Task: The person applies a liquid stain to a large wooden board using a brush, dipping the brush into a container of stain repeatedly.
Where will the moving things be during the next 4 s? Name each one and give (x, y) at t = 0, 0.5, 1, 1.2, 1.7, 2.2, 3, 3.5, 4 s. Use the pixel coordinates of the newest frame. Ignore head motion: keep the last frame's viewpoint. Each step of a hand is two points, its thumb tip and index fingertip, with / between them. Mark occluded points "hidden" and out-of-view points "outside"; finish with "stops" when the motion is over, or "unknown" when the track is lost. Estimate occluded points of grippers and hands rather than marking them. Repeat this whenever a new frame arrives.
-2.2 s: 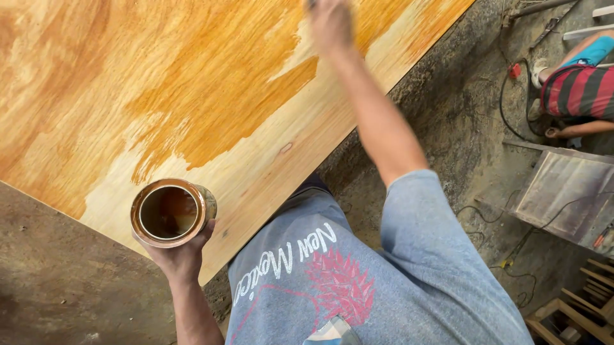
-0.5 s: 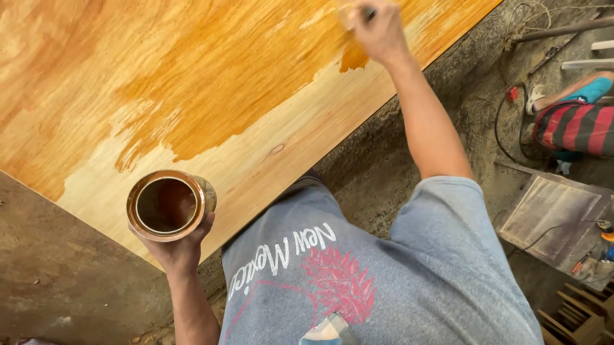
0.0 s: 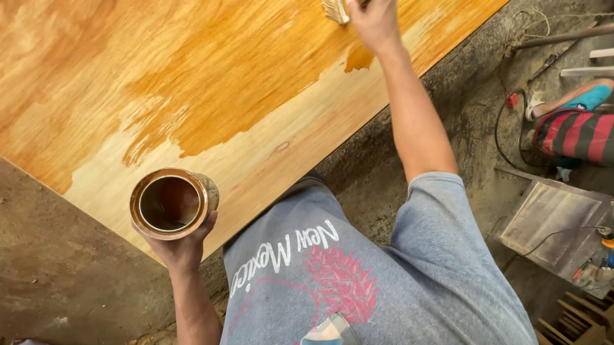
open metal can of wood stain: (173, 203) (166, 217) (187, 204) (207, 187) (258, 166) (286, 147) (314, 191) (336, 181) (328, 171)
paintbrush with orange and black handle: (343, 8) (306, 19) (267, 30) outside (330, 57) (424, 53) (335, 196) (358, 185) (408, 124)
left hand: (213, 213)/(144, 201) (208, 225)/(140, 213) (227, 214)/(160, 201) (245, 198)/(183, 184) (295, 177)/(238, 162) (309, 164)/(260, 136) (321, 210)/(295, 174) (344, 199)/(315, 167) (347, 181)/(305, 170)
right hand: outside/(347, 6) outside (268, 21)/(265, 21) outside (330, 64)/(329, 69) (429, 63)/(431, 55) (335, 202)/(337, 190) (359, 190)/(357, 177) (431, 117)/(418, 112)

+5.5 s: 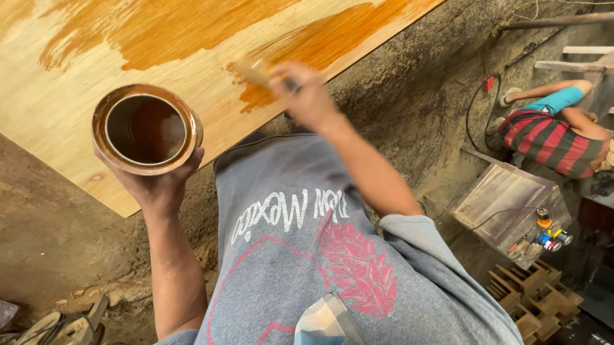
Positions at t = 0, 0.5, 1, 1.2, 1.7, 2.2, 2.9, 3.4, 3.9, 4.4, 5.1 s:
open metal can of wood stain: (147, 129) (149, 135) (164, 125) (166, 119) (216, 80) (221, 68) (234, 64) (218, 89) (216, 88) (224, 87) (283, 87)
paintbrush with orange and black handle: (267, 78) (265, 54) (319, 9) outside (370, 17) outside (358, 68) (310, 99) (339, 85) (426, 29) outside
left hand: (201, 150)/(114, 127) (201, 154)/(115, 130) (215, 147)/(134, 122) (216, 139)/(136, 116) (258, 107)/(188, 75) (260, 106)/(200, 58) (275, 98)/(207, 54) (259, 121)/(190, 78) (253, 121)/(186, 64) (262, 117)/(195, 72) (321, 113)/(259, 81)
right hand: (274, 83)/(275, 79) (276, 53)/(276, 50) (326, 9)/(326, 5) outside (379, 29)/(377, 26) outside (366, 72)/(367, 72) (318, 103)/(319, 100) (344, 86)/(344, 85) (433, 26)/(434, 27) outside

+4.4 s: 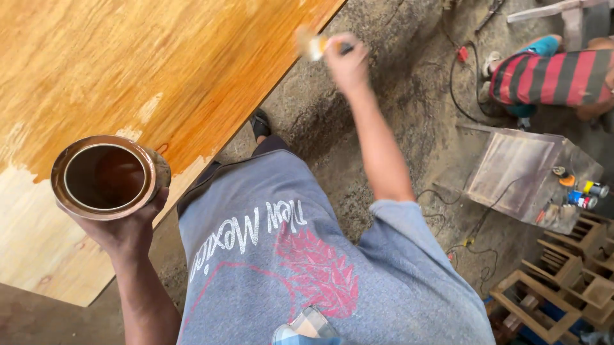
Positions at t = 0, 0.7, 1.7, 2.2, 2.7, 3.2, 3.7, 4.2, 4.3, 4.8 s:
open metal can of wood stain: (108, 176) (161, 161) (176, 187) (105, 211) (120, 228) (161, 283) (156, 303) (89, 297) (50, 299) outside
paintbrush with orange and black handle: (323, 45) outside (169, 95) (237, 62) (204, 219) (171, 333) (161, 317) (113, 308) (106, 295) (131, 212)
left hand: (163, 188)/(70, 175) (217, 168)/(131, 165) (225, 180)/(143, 196) (155, 219)/(61, 213) (154, 240)/(75, 225) (182, 287)/(117, 288) (178, 302)/(114, 310) (114, 303)/(35, 296) (79, 307)/outside outside
right hand: (328, 40)/(330, 40) outside (175, 87)/(175, 87) (227, 68)/(232, 69) (212, 220)/(217, 209) (172, 334)/(173, 324) (152, 326)/(156, 313) (118, 309)/(123, 295) (114, 291)/(119, 279) (138, 215)/(144, 208)

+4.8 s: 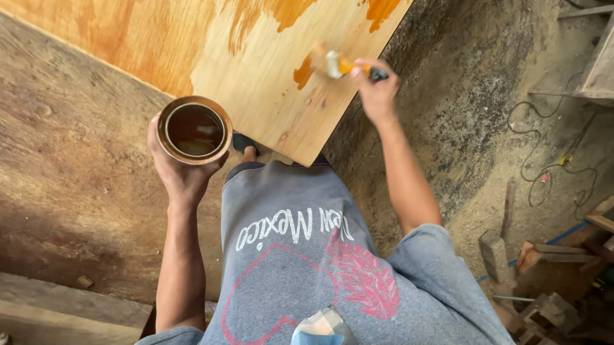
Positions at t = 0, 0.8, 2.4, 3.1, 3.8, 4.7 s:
open metal can of wood stain: (195, 130) (138, 154) (117, 181) (118, 176) (144, 165) (197, 187)
paintbrush with orange and black handle: (345, 66) (263, 106) (238, 31) (196, 93) (303, 150) (309, 165)
left hand: (227, 149)/(160, 118) (189, 164)/(105, 159) (170, 189)/(85, 195) (169, 184)/(93, 183) (194, 183)/(121, 168) (243, 204)/(182, 183)
right hand: (355, 67)/(357, 61) (274, 106)/(273, 101) (232, 36)/(238, 28) (224, 99)/(210, 93) (323, 152)/(304, 145) (320, 175)/(310, 165)

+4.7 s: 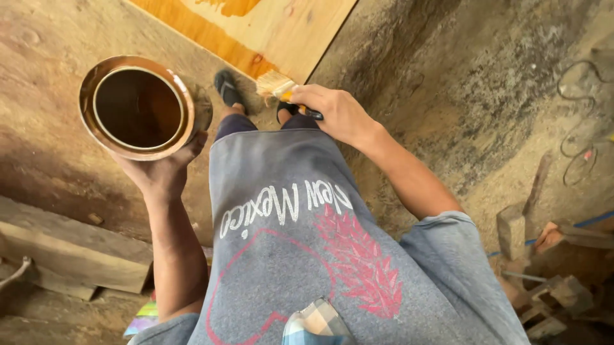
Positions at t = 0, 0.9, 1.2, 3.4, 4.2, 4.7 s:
open metal can of wood stain: (141, 107) (48, 38) (54, 37) (151, 85) (128, 83) (122, 96)
paintbrush with orange and black handle: (289, 95) (346, 87) (354, 44) hidden outside outside
left hand: (201, 134)/(124, 101) (114, 87)/(9, 30) (124, 89)/(5, 33) (215, 117)/(130, 80) (190, 113)/(109, 76) (181, 120)/(97, 89)
right hand: (303, 110)/(289, 94) (346, 95)/(350, 88) (365, 34)/(366, 47) unknown

